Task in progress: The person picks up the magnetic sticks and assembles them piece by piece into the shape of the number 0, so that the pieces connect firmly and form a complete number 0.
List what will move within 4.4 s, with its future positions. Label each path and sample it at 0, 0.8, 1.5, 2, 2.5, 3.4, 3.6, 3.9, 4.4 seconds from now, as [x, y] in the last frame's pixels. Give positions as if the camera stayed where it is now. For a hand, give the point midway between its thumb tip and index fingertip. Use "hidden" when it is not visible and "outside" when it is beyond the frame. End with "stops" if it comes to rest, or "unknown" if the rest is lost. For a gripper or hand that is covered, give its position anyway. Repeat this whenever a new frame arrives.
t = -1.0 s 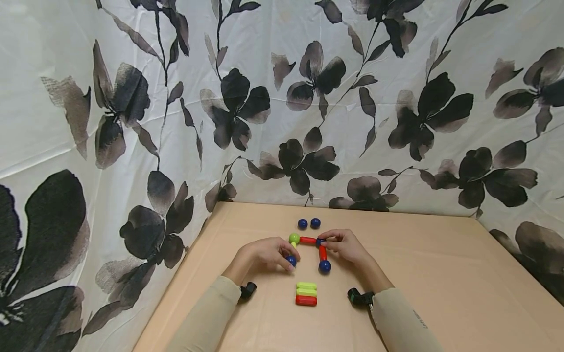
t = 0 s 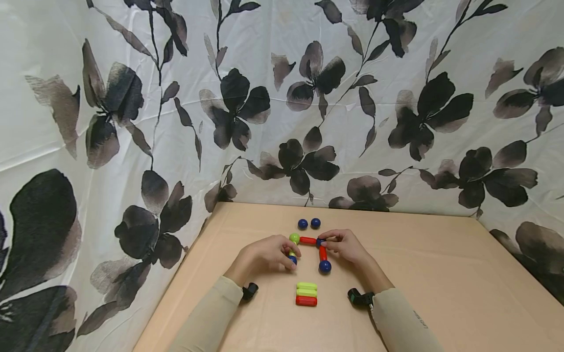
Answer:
lime green magnetic stick: [307, 286] [307, 286] [307, 286] [307, 286] [307, 286] [305, 283] [304, 279] stops
left hand: [297, 266] [297, 266] [298, 257] [292, 231] stops
right hand: [320, 243] [319, 253] [318, 248] [319, 241] [305, 275] [300, 284] [301, 280] [298, 284] [298, 284]

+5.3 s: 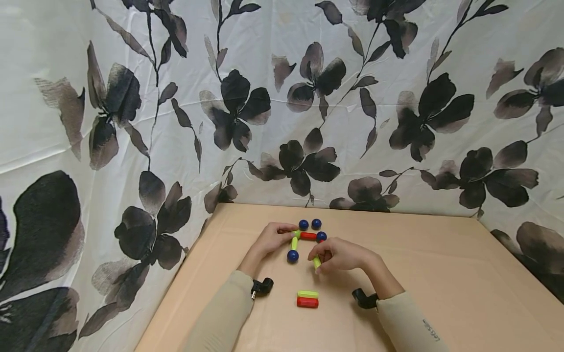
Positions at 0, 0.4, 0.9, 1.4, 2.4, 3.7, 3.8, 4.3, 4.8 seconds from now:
lime green magnetic stick: [316, 261] [322, 264] [326, 271] stops
left hand: [295, 232] [295, 233] [295, 233] [295, 233] [295, 233] [287, 227] [286, 228] [292, 253] [311, 284]
right hand: [312, 269] [318, 272] [320, 280] [321, 279] [320, 242] [318, 250] stops

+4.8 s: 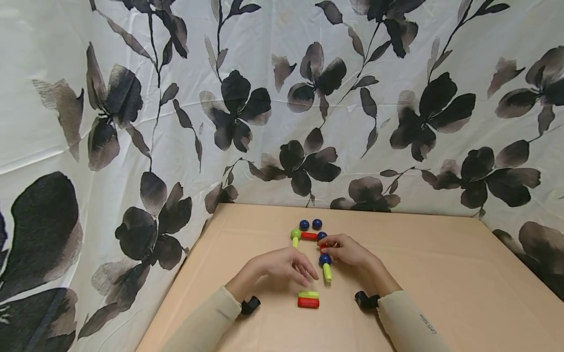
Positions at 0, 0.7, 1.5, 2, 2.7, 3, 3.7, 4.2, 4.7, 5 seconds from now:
lime green magnetic stick: [308, 294] [311, 297] [305, 280] [302, 271] [295, 268] stops
left hand: [311, 284] [309, 303] [309, 289] [305, 279] [298, 280] [297, 278] [299, 272] [297, 232] stops
right hand: [319, 250] [319, 250] [319, 250] [319, 251] [319, 251] [319, 250] [320, 250] [320, 251] [322, 248] [324, 236]

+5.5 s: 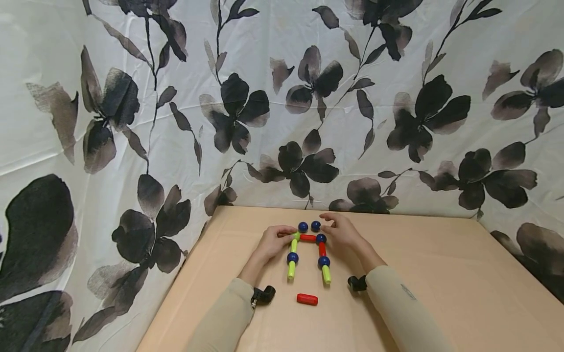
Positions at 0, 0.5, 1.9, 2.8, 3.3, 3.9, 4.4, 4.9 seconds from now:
blue magnetic ball: [316, 226] [316, 226] [333, 218] [325, 243] [328, 256] [331, 272] [328, 285] [328, 287]
right hand: [319, 223] [312, 226] [325, 220] [321, 246] [324, 259] [328, 275] [325, 289] [324, 291]

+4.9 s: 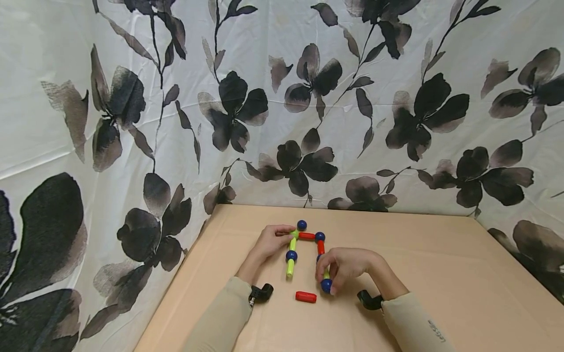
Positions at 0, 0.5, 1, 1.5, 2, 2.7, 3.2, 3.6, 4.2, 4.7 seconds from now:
blue magnetic ball: [301, 225] [301, 225] [301, 225] [301, 225] [301, 225] [301, 225] [298, 223] [290, 219] [287, 229] [289, 239]
left hand: [293, 234] [293, 234] [293, 234] [292, 231] [297, 219] [305, 224] [301, 221] [293, 218] [289, 228] [291, 240]
right hand: [324, 290] [317, 283] [317, 253] stops

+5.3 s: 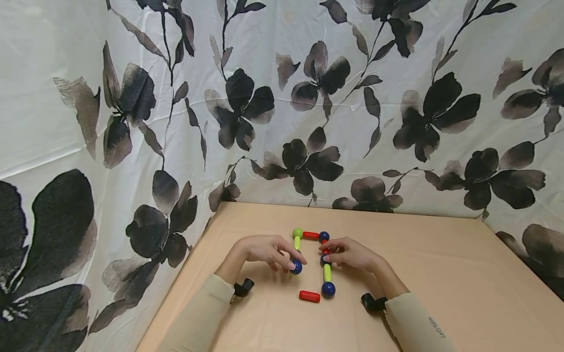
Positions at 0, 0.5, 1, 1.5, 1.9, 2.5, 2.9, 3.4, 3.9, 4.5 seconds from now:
blue magnetic ball: [296, 266] [300, 277] [298, 280] [296, 280] [296, 282] [291, 283] stops
left hand: [298, 267] [303, 280] [300, 286] [298, 287] [296, 289] [292, 290] [297, 289] [310, 303] [311, 299] [310, 294]

